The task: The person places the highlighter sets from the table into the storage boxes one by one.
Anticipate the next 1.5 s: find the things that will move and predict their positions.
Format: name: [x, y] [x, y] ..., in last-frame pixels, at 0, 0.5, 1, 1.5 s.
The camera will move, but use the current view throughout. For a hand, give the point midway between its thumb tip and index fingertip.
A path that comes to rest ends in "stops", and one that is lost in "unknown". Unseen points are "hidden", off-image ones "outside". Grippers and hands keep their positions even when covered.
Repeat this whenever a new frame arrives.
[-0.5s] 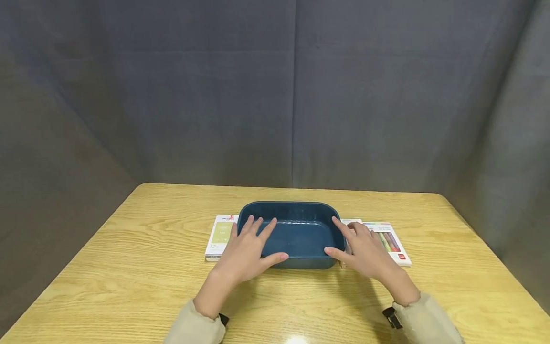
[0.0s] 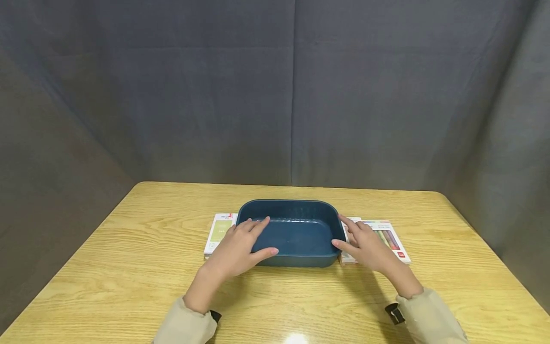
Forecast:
left hand: [275, 230] [266, 231] [260, 230] [255, 227]

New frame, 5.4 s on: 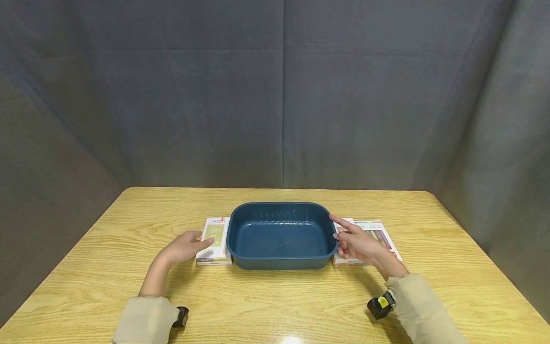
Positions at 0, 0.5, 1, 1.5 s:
left hand: [213, 233] [214, 233] [211, 226] [212, 219]

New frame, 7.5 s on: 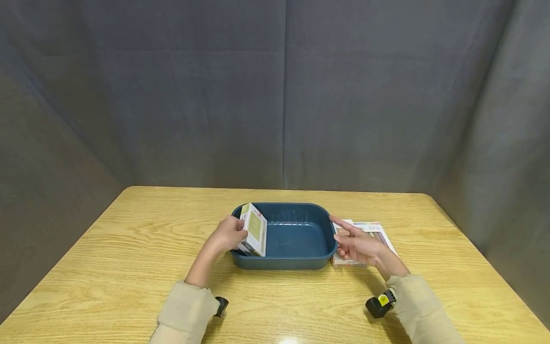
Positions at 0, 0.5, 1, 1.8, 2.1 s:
left hand: [251, 227] [248, 233] [239, 233] [243, 224] [240, 225]

